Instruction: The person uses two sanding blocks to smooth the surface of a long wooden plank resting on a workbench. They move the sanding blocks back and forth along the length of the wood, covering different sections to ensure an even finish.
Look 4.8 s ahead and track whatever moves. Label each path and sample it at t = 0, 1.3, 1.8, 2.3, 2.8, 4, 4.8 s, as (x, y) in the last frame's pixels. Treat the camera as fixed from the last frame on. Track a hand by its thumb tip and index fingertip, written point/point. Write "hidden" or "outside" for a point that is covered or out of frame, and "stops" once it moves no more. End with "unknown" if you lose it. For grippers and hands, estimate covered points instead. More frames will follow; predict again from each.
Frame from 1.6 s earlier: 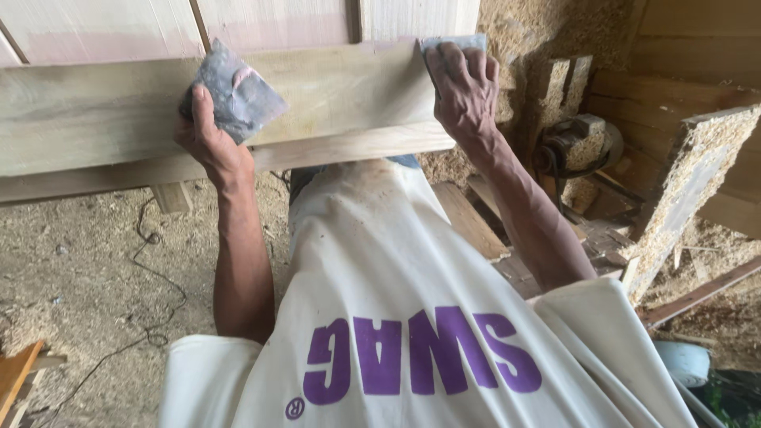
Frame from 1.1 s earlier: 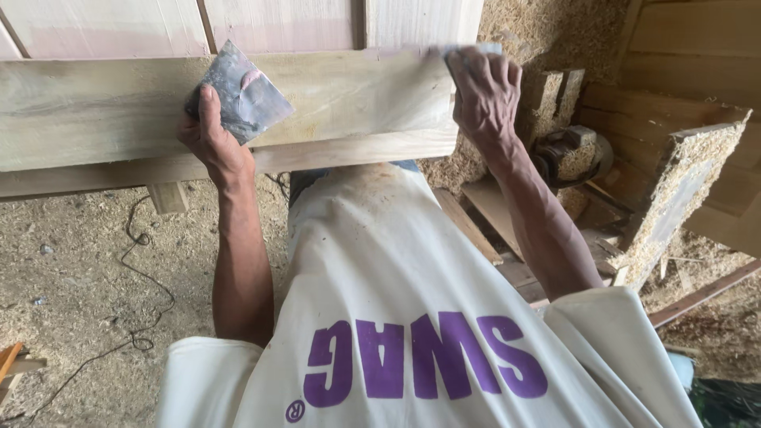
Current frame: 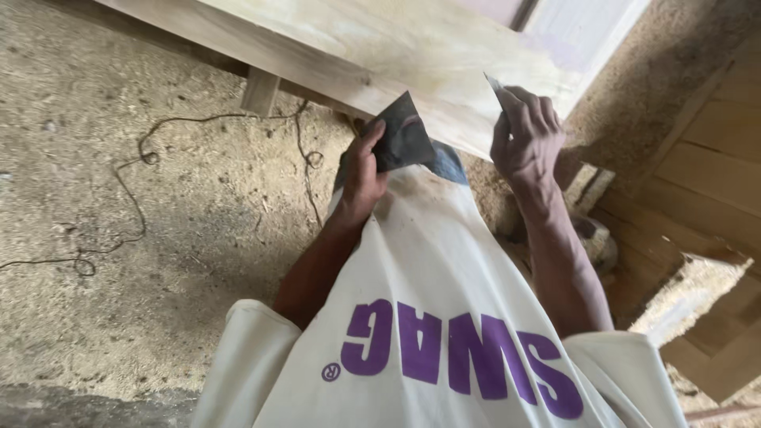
square metal putty scraper: (401, 134) (261, 183) (82, 208) outside outside outside outside
square metal putty scraper: (507, 100) (329, 168) (100, 169) outside outside outside outside
left hand: (383, 134)/(381, 118) (237, 194)/(245, 170) (19, 188)/(54, 155) outside outside outside outside
right hand: (515, 102)/(501, 88) (345, 190)/(325, 180) (66, 132)/(81, 130) outside outside outside outside

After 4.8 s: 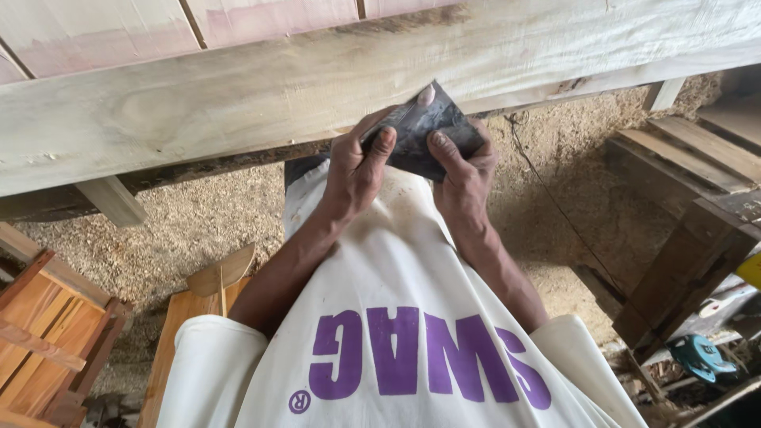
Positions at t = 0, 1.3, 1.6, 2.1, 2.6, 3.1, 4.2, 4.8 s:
square metal putty scraper: (404, 125) (254, 103) (255, 101) (254, 103) (255, 104) (257, 110) (232, 109) (235, 113)
square metal putty scraper: (445, 125) (466, 41) (467, 31) (446, 36) (416, 43) (387, 48) (362, 79) (378, 62)
left hand: (388, 135)/(398, 116) (211, 96)/(229, 101) (211, 97)/(229, 98) (213, 97)/(227, 92) (214, 98)/(230, 91) (217, 97)/(236, 91) (191, 84)/(208, 108) (192, 90)/(212, 108)
right hand: (438, 143)/(448, 139) (461, 63)/(447, 43) (456, 49)/(448, 27) (431, 64)/(422, 37) (401, 68)/(392, 43) (370, 80)/(365, 50) (350, 92)/(345, 66) (370, 103)/(358, 73)

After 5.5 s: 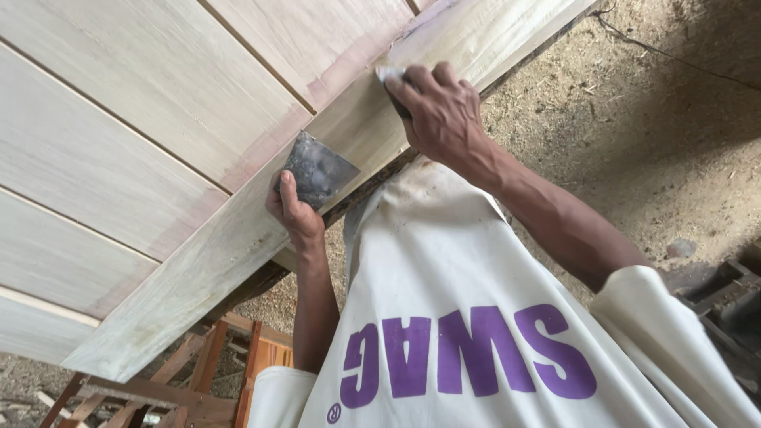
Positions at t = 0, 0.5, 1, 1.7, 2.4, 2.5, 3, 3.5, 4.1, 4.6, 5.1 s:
square metal putty scraper: (317, 170) (318, 175) (320, 172) (317, 171) (313, 178) (313, 173) (386, 145) outside (600, 2) (569, 1) (564, 16)
square metal putty scraper: (396, 86) (441, 79) (422, 6) (446, 58) (420, 55) (400, 78) outside outside outside outside outside
left hand: (283, 173)/(299, 171) (289, 178)/(305, 172) (290, 181)/(304, 176) (286, 183)/(299, 176) (286, 186)/(300, 180) (285, 185)/(298, 179) (363, 148)/(375, 158) outside outside outside (545, 5)/(544, 10)
right hand: (399, 105)/(390, 84) (440, 104)/(418, 93) outside/(428, 15) (447, 72)/(424, 62) (425, 61)/(413, 48) (406, 90)/(396, 84) outside outside outside outside outside

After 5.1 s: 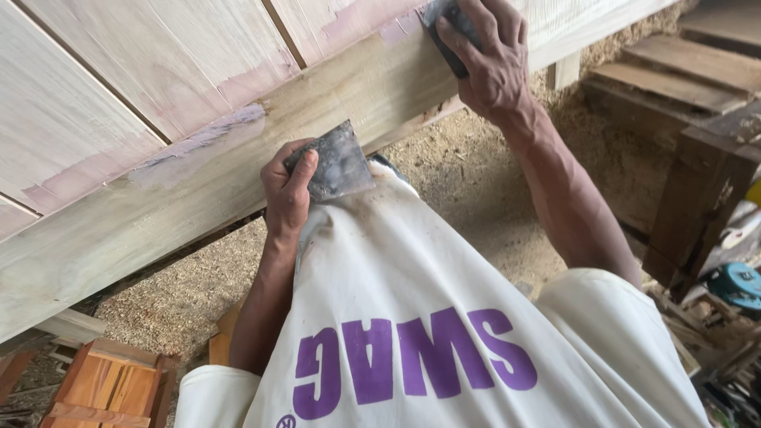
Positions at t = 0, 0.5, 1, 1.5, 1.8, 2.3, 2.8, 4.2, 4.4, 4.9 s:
square metal putty scraper: (334, 163) (303, 198) (328, 164) (455, 82) (453, 96) (431, 114) (413, 130) (405, 104) stops
square metal putty scraper: (447, 29) (384, 35) (346, 187) (619, 34) outside outside (568, 19) hidden outside outside
left hand: (311, 152)/(320, 150) (288, 188)/(296, 183) (321, 176)/(329, 156) (436, 80)/(438, 70) (435, 92)/(438, 81) (413, 113)/(411, 99) (401, 126)/(400, 107) (385, 109)/(389, 121) stops
right hand: (452, 42)/(431, 20) (395, 37)/(384, 23) (354, 210)/(347, 180) (647, 29)/(616, 56) outside outside (579, 26)/(576, 30) unknown

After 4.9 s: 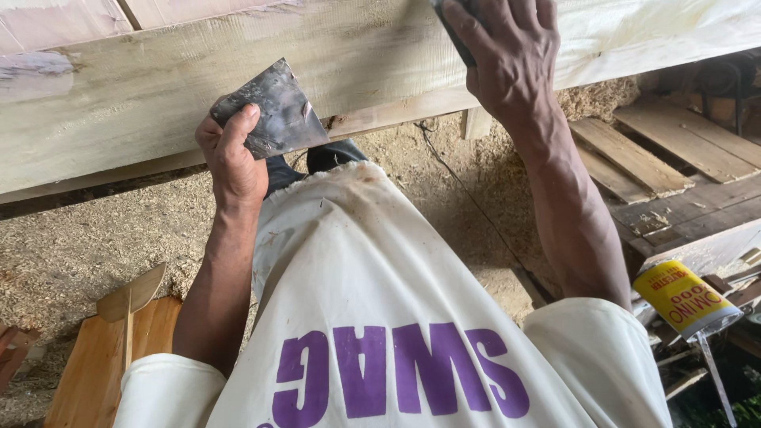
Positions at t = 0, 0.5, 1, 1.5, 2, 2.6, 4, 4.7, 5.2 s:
square metal putty scraper: (274, 111) (274, 109) (280, 104) (328, 89) (330, 80) (315, 76) (249, 96) (258, 98) (259, 98)
square metal putty scraper: (458, 24) (431, 40) (448, 9) (373, 110) (392, 72) (440, 136) (458, 8) (378, 12) (381, 38)
left hand: (249, 110)/(255, 122) (249, 111)/(258, 120) (257, 100)/(267, 104) (319, 80)/(330, 65) (316, 67)/(327, 43) (279, 51)/(299, 54) (213, 91)/(236, 111) (227, 95)/(246, 96) (226, 92)/(246, 95)
right hand: (471, 27)/(446, 4) (445, 45)/(427, 21) (463, 18)/(443, 2) (386, 115)/(360, 100) (413, 78)/(380, 66) (434, 146)/(431, 123) (480, 33)/(463, 15) (396, 24)/(382, 13) (395, 37)/(375, 15)

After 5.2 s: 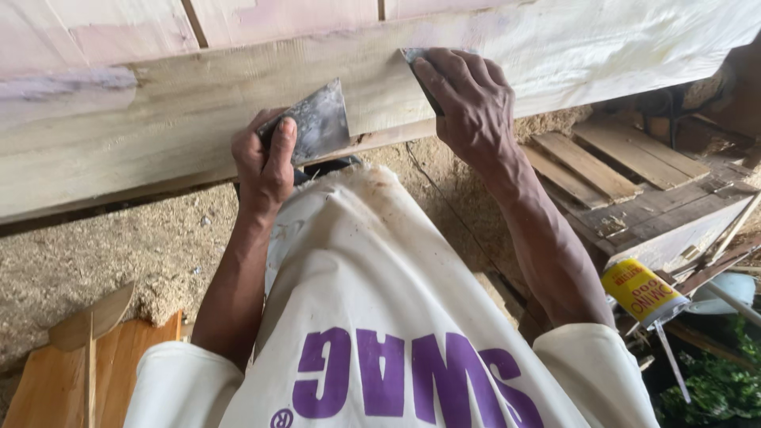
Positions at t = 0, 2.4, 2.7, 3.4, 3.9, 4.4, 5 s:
square metal putty scraper: (312, 124) (308, 125) (313, 128) (312, 123) (332, 165) (312, 268) (314, 381)
square metal putty scraper: (422, 71) hidden (521, 54) (452, 77) (378, 190) (383, 304) (338, 387)
left hand: (285, 119)/(297, 121) (277, 118)/(286, 129) (281, 118)/(288, 130) (299, 113)/(301, 104) (329, 168)/(326, 128) (297, 261)/(324, 252) (276, 381)/(298, 352)

